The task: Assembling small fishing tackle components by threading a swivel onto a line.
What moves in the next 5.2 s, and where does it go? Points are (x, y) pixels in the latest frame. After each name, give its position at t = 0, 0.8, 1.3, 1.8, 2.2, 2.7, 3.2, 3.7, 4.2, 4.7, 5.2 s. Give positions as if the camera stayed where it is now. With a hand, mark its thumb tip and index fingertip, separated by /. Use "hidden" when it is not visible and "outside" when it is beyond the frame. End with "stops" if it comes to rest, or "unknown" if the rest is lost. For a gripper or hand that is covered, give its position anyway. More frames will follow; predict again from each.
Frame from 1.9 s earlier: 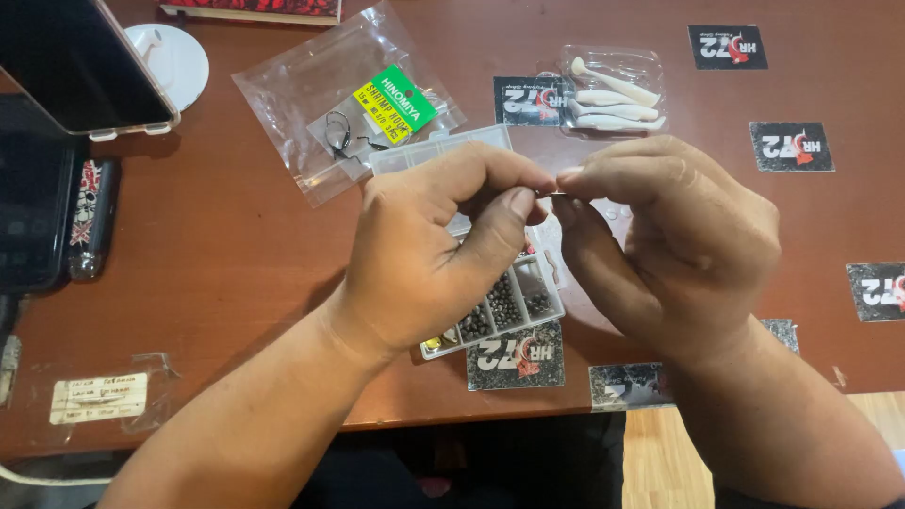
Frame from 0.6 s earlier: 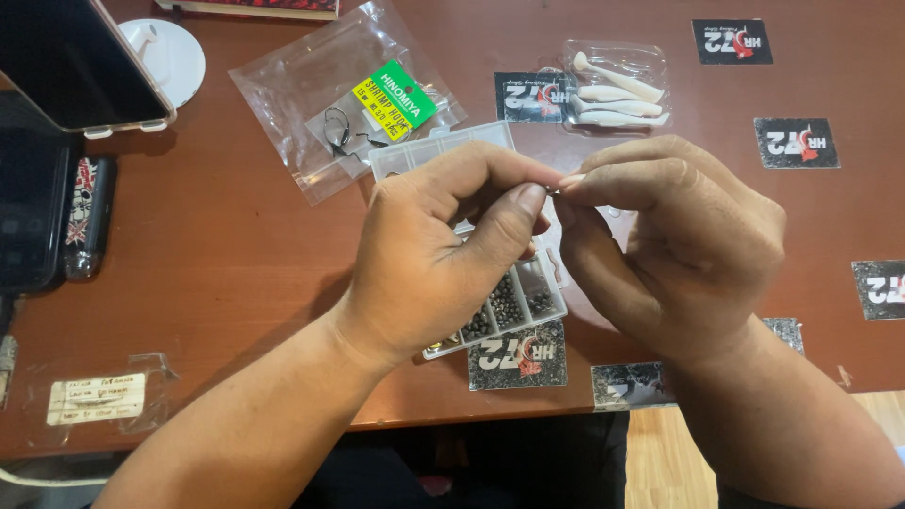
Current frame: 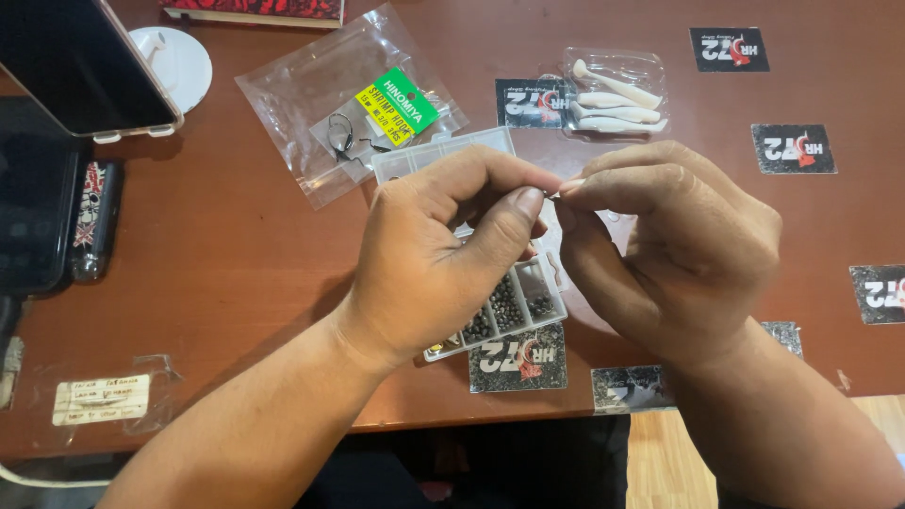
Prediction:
left hand: (527, 195)/(553, 188) (531, 203)/(558, 195) (532, 204)/(558, 199) (531, 203)/(556, 198) (532, 204)/(555, 204) (526, 201)/(550, 200) (521, 197)/(542, 203) (522, 195)/(542, 201) (523, 189)/(540, 197) (536, 185)/(541, 212) (548, 205)/(542, 223)
right hand: (566, 185)/(575, 197) (567, 187)/(573, 197) (566, 192)/(569, 198) (567, 188)/(569, 202) (571, 192)/(572, 203) (600, 196)/(560, 188) (598, 184)/(560, 185) (542, 193)/(540, 173) (543, 186)/(541, 175) (547, 187)/(541, 175) (552, 203)/(552, 195)

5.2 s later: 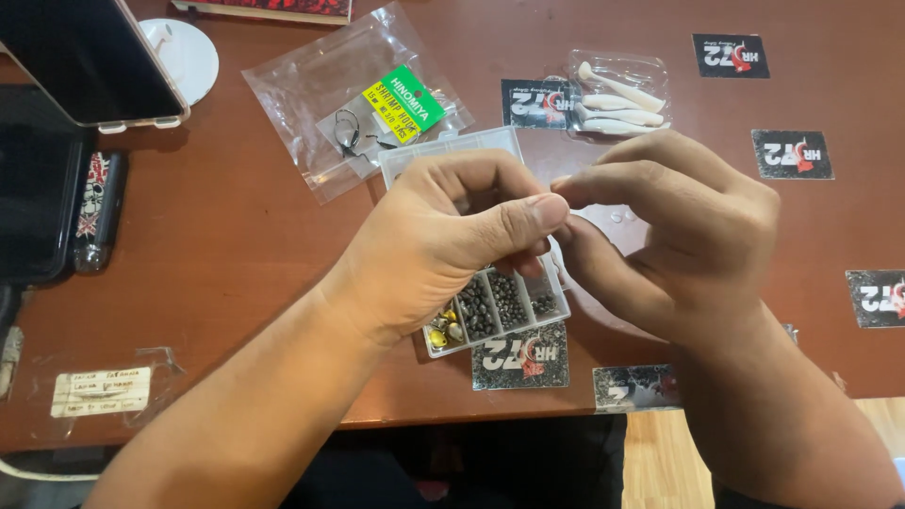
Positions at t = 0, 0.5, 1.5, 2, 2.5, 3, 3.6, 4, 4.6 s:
left hand: (559, 205)/(551, 224) (565, 211)/(554, 220) (571, 239)/(566, 221) (564, 254)/(542, 233) (568, 260)/(543, 245) (569, 260)/(546, 247) (572, 255)/(543, 240) (572, 252)/(540, 244) (568, 254)/(537, 249)
right hand: (561, 204)/(562, 197) (571, 206)/(566, 201) (567, 217)/(574, 208) (558, 246)/(566, 223) (556, 252)/(570, 227) (557, 251)/(568, 232) (555, 240)/(564, 225) (557, 242)/(564, 229) (549, 245)/(564, 231)

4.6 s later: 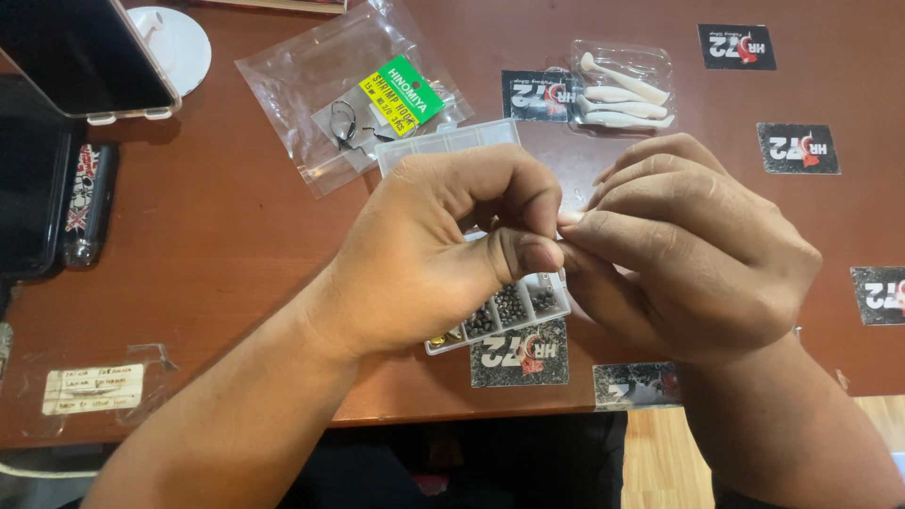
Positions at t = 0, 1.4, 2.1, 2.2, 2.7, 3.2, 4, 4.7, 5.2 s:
small metal swivel with ring and spinner blade: (560, 235) (557, 232) hidden hidden hidden hidden (566, 265) (577, 266) (604, 267)
left hand: (573, 251)/(541, 245) (557, 239)/(533, 245) (523, 206)/(535, 255) (510, 211)/(541, 264) (544, 239)/(567, 287) (544, 232)/(561, 267) (532, 217)/(548, 262) (530, 229)/(562, 263) (570, 262)/(593, 265)
right hand: (554, 241)/(569, 226) (554, 250)/(572, 228) (592, 217)/(585, 211) (597, 216)/(590, 206) (597, 233)/(583, 222) (595, 263)/(600, 238) (585, 260)/(589, 261) (563, 301)/(586, 278) (575, 297)/(614, 277)

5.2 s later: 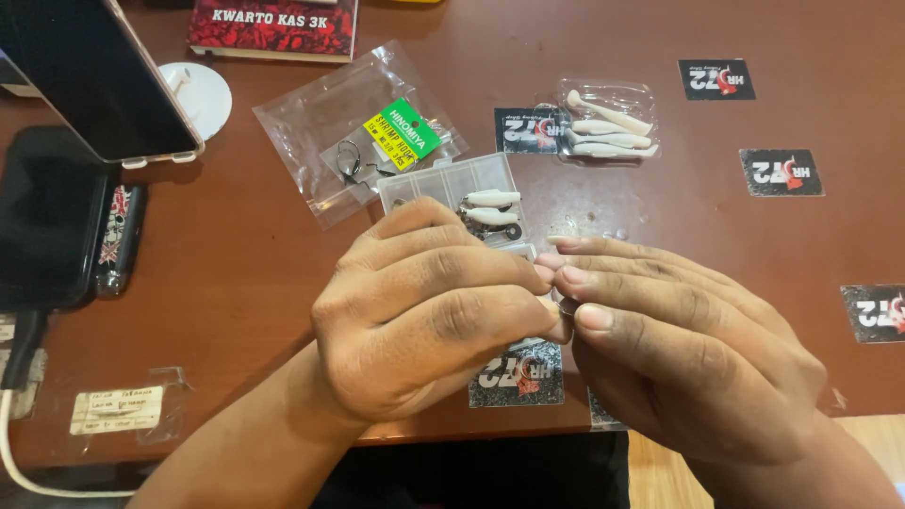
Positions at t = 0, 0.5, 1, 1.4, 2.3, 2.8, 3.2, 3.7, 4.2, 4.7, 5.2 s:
small metal swivel with ring and spinner blade: (567, 310) (580, 316) (575, 310) (574, 286) (579, 278) (562, 272) (561, 271) (552, 269) (548, 256) (538, 261) hidden
left hand: (523, 311)/(554, 310) (541, 336)/(567, 320) (542, 329)/(564, 319) (548, 307)/(557, 292) (540, 306)/(555, 280) (543, 273)/(549, 262) (540, 271)/(547, 267) (534, 266)/(542, 261) (523, 252)/(536, 253) (532, 239)/(536, 281) (530, 245)/(538, 273)
right hand: (547, 334)/(580, 317) (582, 321)/(601, 325) (577, 323)/(595, 322) (580, 289)/(588, 292) (598, 261)/(594, 287) (587, 259)/(579, 282) (574, 265)/(578, 281) (565, 265)/(576, 272) (568, 258)/(570, 253) (554, 266)/(552, 265) (560, 255)/(547, 272)

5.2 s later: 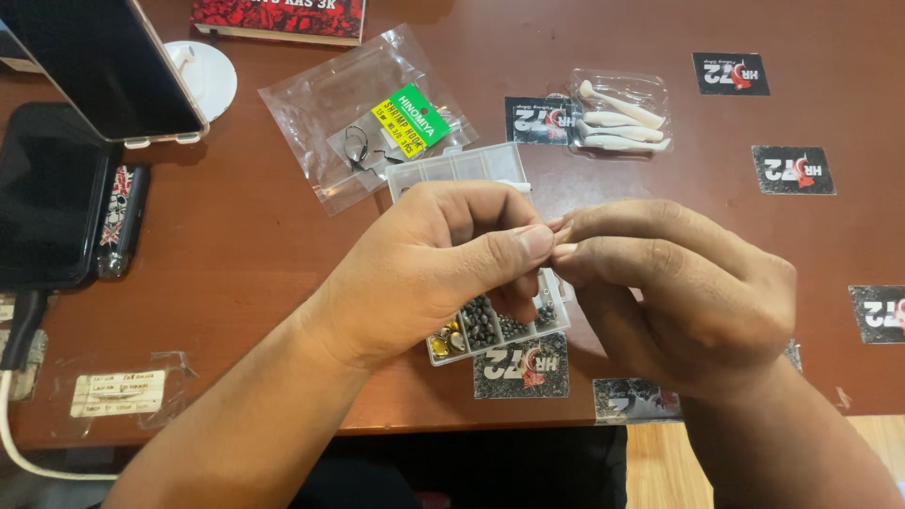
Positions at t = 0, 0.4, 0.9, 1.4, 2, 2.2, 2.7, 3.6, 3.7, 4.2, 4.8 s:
small metal swivel with ring and spinner blade: hidden hidden hidden hidden (565, 245) (567, 245) (557, 263) (555, 232) hidden hidden hidden
left hand: (548, 234)/(553, 264) (553, 230)/(552, 254) (546, 223)/(543, 244) (557, 237)/(557, 256) (557, 244)/(550, 262) (556, 250)/(559, 257) (553, 259)/(545, 275) (548, 219)/(543, 258) (547, 218)/(541, 258) (538, 222)/(529, 254) (519, 227)/(509, 244)
right hand: (578, 244)/(563, 262) (573, 234)/(570, 253) (569, 230)/(565, 249) (559, 250)/(578, 240) (567, 259)/(581, 243) (572, 264)/(583, 243) (576, 270)/(582, 249) (560, 222)/(567, 220) (564, 213)/(558, 222) (560, 220)/(547, 236) (538, 232)/(544, 247)

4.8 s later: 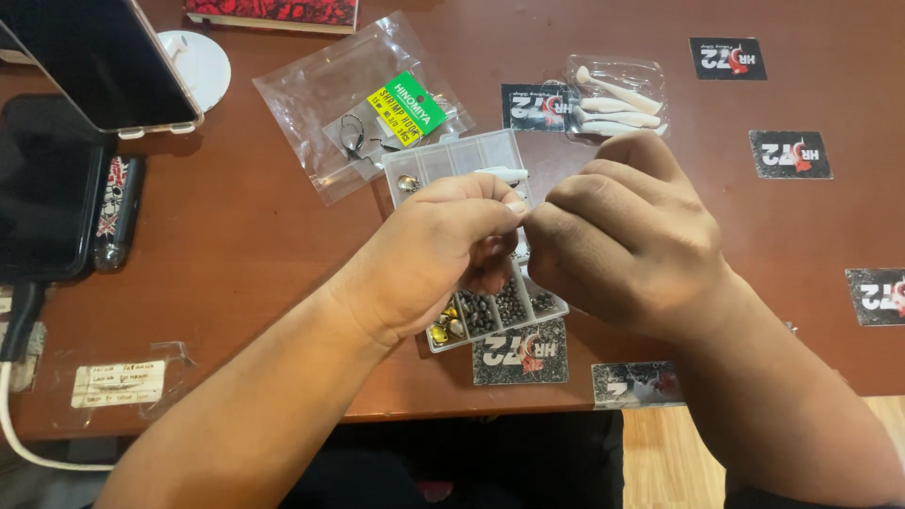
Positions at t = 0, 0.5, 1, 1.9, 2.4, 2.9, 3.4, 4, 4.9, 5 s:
small metal swivel with ring and spinner blade: hidden hidden (558, 232) (554, 236) (574, 257) (558, 247) (564, 256) (557, 254) hidden hidden
left hand: (519, 211)/(509, 227) (543, 222)/(538, 229) (537, 237)/(540, 227) (529, 244)/(533, 237) (533, 249)/(542, 252) (536, 245)/(540, 244) (540, 255)/(542, 252) (528, 248)/(539, 245) (529, 243)/(537, 237) (525, 250)/(536, 239)
right hand: (539, 211)/(544, 227) (582, 221)/(567, 240) (563, 228)/(573, 242) (570, 234)/(567, 224) (595, 255)/(607, 246) (595, 249)/(602, 229) (599, 251)/(594, 245) (574, 256)/(575, 259) (564, 233)/(560, 252) (565, 241)/(564, 251)

